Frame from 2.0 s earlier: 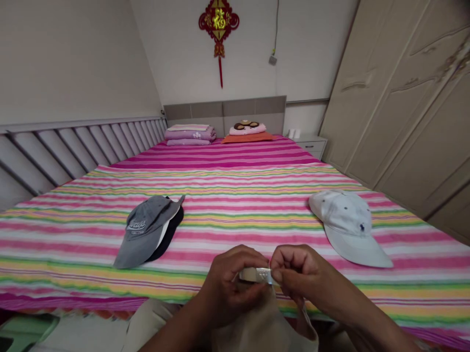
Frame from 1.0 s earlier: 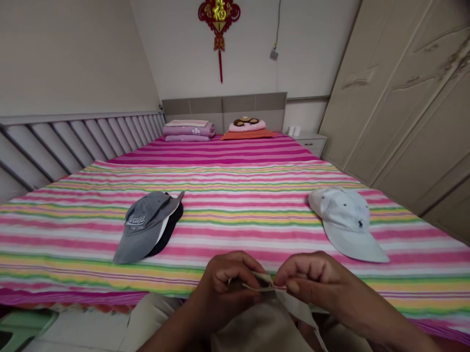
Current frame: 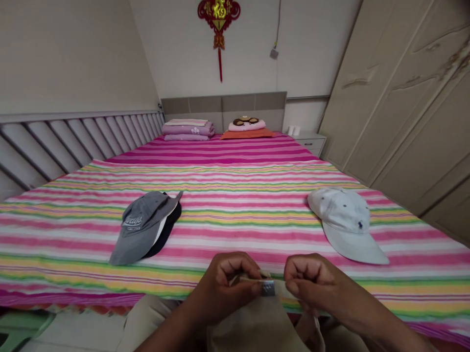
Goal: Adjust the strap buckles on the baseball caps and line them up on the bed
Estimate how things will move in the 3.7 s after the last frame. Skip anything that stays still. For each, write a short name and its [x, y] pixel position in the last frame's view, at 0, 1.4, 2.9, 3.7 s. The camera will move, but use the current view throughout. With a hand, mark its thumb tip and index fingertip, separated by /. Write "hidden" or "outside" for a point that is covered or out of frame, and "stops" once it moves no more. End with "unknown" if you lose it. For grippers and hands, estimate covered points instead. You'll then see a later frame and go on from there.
beige baseball cap: [256, 329] [258, 336] [252, 337] [255, 345]
left hand: [263, 287]/[260, 283] [266, 291]/[267, 289] [262, 293]/[260, 290] [270, 302]/[270, 300]
right hand: [282, 284]/[299, 296] [276, 291]/[286, 295] [272, 296]/[269, 299] [273, 290]/[269, 286]

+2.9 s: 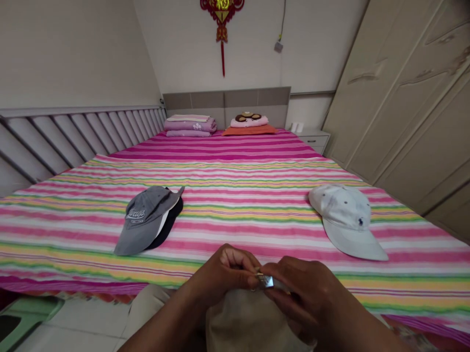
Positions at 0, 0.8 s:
left hand: [259, 282]/[258, 280] [267, 290]/[268, 289]
right hand: [269, 285]/[266, 288] [271, 279]/[266, 276]

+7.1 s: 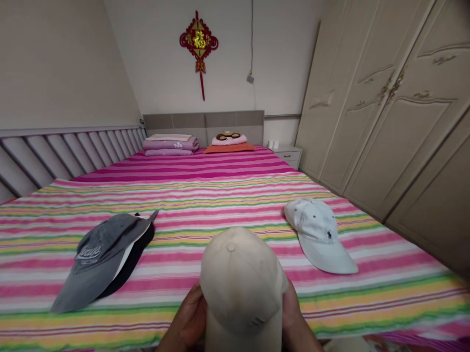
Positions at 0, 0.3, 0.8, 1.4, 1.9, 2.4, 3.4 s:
beige baseball cap: [243, 287] [246, 286] [253, 255] [267, 224] [270, 230] [272, 232] [274, 232]
left hand: [215, 284]/[215, 278] [219, 278]/[221, 274] [230, 246]/[231, 243] [247, 222]/[248, 220] [254, 230]/[254, 228] [255, 226]/[250, 223] [251, 229]/[249, 230]
right hand: [273, 260]/[257, 262] [281, 257]/[271, 256] [285, 275]/[274, 273] [288, 246]/[290, 249] [291, 253]/[296, 257] [295, 258]/[299, 257] [298, 257]/[302, 257]

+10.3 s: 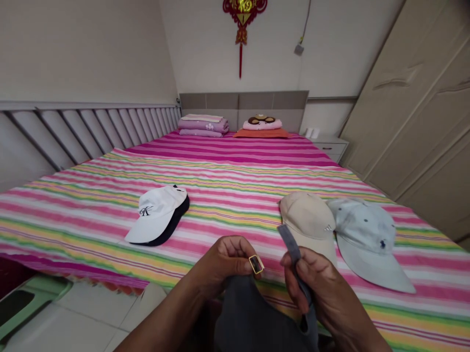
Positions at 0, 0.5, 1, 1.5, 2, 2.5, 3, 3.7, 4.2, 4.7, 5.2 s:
gray baseball cap with Always lettering: [257, 323] [252, 322] [254, 314] [252, 313] [251, 317] [251, 324] [253, 326] [251, 329] [251, 332] [252, 337] [255, 343]
left hand: [256, 267]/[256, 263] [253, 265]/[254, 257] [251, 256]/[251, 252] [250, 257]/[250, 253] [252, 266]/[251, 257] [251, 272]/[253, 267] [254, 279]/[256, 278] [256, 275]/[254, 275] [256, 277]/[251, 276] [259, 278]/[255, 278] [261, 285]/[259, 285]
right hand: [292, 258]/[280, 263] [266, 258]/[268, 273] [262, 255]/[263, 268] [257, 259]/[257, 266] [257, 257]/[258, 263] [255, 262]/[250, 263] [258, 265]/[259, 268] [260, 257]/[260, 255] [259, 266]/[264, 266] [259, 279]/[263, 279] [262, 282]/[270, 279]

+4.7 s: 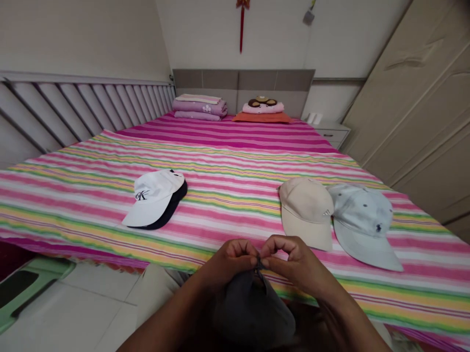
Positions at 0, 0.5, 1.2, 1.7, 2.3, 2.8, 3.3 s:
left hand: [259, 259]/[254, 260] [261, 265]/[258, 265] [261, 268]/[259, 268] [256, 255]/[259, 257] [258, 253]/[261, 255] [246, 244]/[254, 253] [263, 273]/[261, 261]
right hand: [259, 261]/[263, 260] [262, 263]/[270, 260] [263, 265]/[270, 260] [267, 259]/[261, 253] [262, 275]/[254, 264] [270, 251]/[274, 266] [268, 253]/[274, 268]

